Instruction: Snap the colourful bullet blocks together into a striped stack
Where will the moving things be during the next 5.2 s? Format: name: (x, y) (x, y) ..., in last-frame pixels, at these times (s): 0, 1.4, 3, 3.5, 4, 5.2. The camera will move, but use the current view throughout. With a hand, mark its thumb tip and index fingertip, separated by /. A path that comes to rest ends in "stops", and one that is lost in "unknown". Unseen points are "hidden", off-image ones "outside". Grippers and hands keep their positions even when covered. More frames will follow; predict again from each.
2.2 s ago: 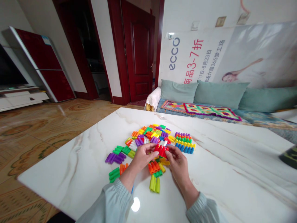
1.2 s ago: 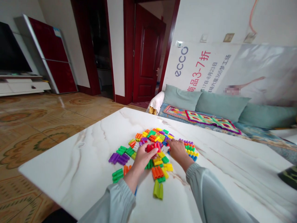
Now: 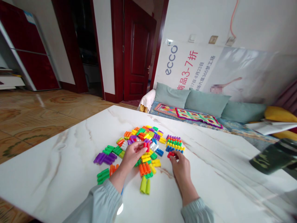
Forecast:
red bullet block: (145, 147) (160, 154) (153, 159) (153, 158) (154, 156) (175, 155)
red bullet block: hidden hidden (150, 142) (151, 142) (146, 138) (153, 148)
left hand: (149, 149)/(147, 143) (140, 145)/(143, 144) (145, 138)/(148, 141) (148, 144)/(152, 143) (149, 141)/(147, 135) (154, 149)/(151, 144)
right hand: (172, 156)/(171, 153) (159, 156)/(157, 154) (154, 162)/(151, 161) (154, 161)/(152, 157) (155, 159)/(154, 154) (179, 156)/(177, 152)

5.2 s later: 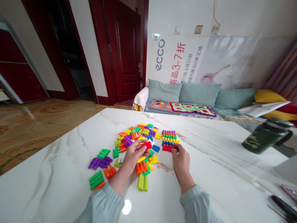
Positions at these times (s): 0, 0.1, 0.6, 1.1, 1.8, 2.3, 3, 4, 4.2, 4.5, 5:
red bullet block: (147, 146) (146, 146) (148, 147) (154, 152) (179, 150) stops
left hand: (147, 146)/(145, 142) (148, 146)/(145, 142) (148, 147)/(147, 143) (152, 154)/(152, 148) (147, 149)/(147, 144) (147, 149)/(148, 144) (145, 151)/(144, 145) (138, 166)/(141, 150) (136, 164)/(142, 151) (137, 157)/(142, 152) (130, 147)/(135, 137)
right hand: (175, 150)/(173, 145) (175, 149)/(173, 145) (174, 149)/(174, 145) (157, 154)/(153, 151) (182, 153)/(180, 149) (181, 153)/(179, 148) (160, 155)/(162, 149) (148, 166)/(148, 154) (151, 164)/(149, 155) (152, 163)/(149, 155) (150, 157)/(149, 148)

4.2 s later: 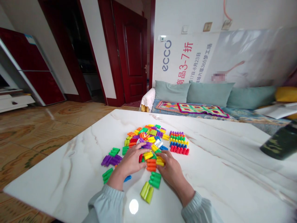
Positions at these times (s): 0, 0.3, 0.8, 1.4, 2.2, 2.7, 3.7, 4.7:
orange bullet block: (151, 165) (151, 165) (151, 165) (151, 165) (151, 165) (149, 164) (177, 149) (174, 151)
lime green bullet block: (147, 192) (147, 192) (147, 192) (145, 176) (158, 155) (156, 153) stops
left hand: (145, 163)/(150, 151) (146, 157)/(150, 152) (139, 147)/(143, 138) (135, 143)/(139, 139) (140, 146)/(144, 142) stops
right hand: (160, 165)/(157, 155) (160, 164)/(157, 155) (158, 158)/(158, 149) (140, 185)/(138, 173) (160, 155)/(159, 152) (151, 167)/(150, 160) (180, 152)/(180, 147) (178, 153)/(178, 150)

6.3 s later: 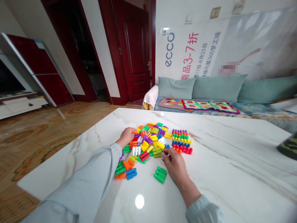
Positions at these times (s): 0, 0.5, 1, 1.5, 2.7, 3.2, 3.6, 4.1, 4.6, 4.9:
orange bullet block: (136, 131) (157, 152) (160, 154) (161, 153) (166, 154) (188, 154) stops
left hand: (133, 133)/(137, 130) (157, 156)/(160, 151) (155, 157)/(160, 148) (157, 156)/(161, 150) (160, 157)/(162, 155) (159, 156)/(161, 156) (158, 156)/(161, 156) (158, 157)/(162, 157) (151, 154)/(150, 141) (148, 155)/(151, 149)
right hand: (163, 154)/(162, 154) (162, 155)/(161, 151) (163, 156)/(160, 153) (164, 156)/(163, 151) (169, 155)/(167, 150) (197, 157)/(195, 151) (195, 158)/(192, 152) (193, 157)/(191, 151) (167, 159)/(168, 156) (159, 166)/(159, 161)

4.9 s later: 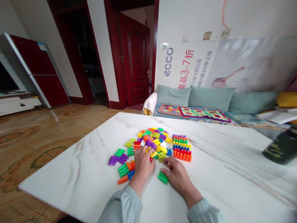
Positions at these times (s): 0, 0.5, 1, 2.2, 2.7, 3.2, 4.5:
dark red double bullet block: hidden (142, 174) (142, 174) (142, 174) (149, 165) (154, 175) (154, 175)
left hand: (152, 158)/(154, 152) (155, 142)/(156, 138) (161, 134)/(164, 130) (143, 182)/(140, 160) (144, 166)/(149, 158) (127, 159)/(125, 152) (144, 158)/(148, 149)
right hand: (163, 168)/(162, 163) (164, 163)/(162, 163) (164, 164)/(161, 164) (164, 163)/(162, 164) (163, 162)/(162, 163) (164, 162)/(162, 163) (165, 160)/(163, 153)

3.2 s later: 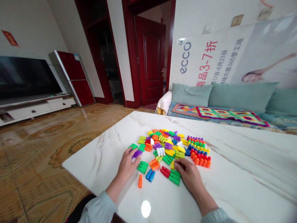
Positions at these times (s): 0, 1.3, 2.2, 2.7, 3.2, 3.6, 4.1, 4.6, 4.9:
white triple bullet block: (161, 152) (156, 152) (150, 145) (164, 162) (193, 155) (198, 166) (195, 164) stops
purple bullet block: (137, 154) hidden (150, 159) hidden hidden hidden hidden hidden hidden
left hand: (139, 155)/(138, 149) (156, 156)/(160, 148) (148, 143)/(150, 142) (165, 163)/(164, 159) (165, 164)/(164, 156) (165, 164)/(164, 157) (165, 163)/(164, 158) (153, 146)/(155, 148) (155, 147)/(157, 150)
right hand: (176, 163)/(174, 164) (177, 161)/(175, 154) (177, 160)/(175, 155) (167, 166)/(168, 162) (196, 160)/(196, 157) (205, 169)/(203, 167) (200, 167)/(199, 165) (194, 157)/(192, 156) (185, 147)/(178, 143)

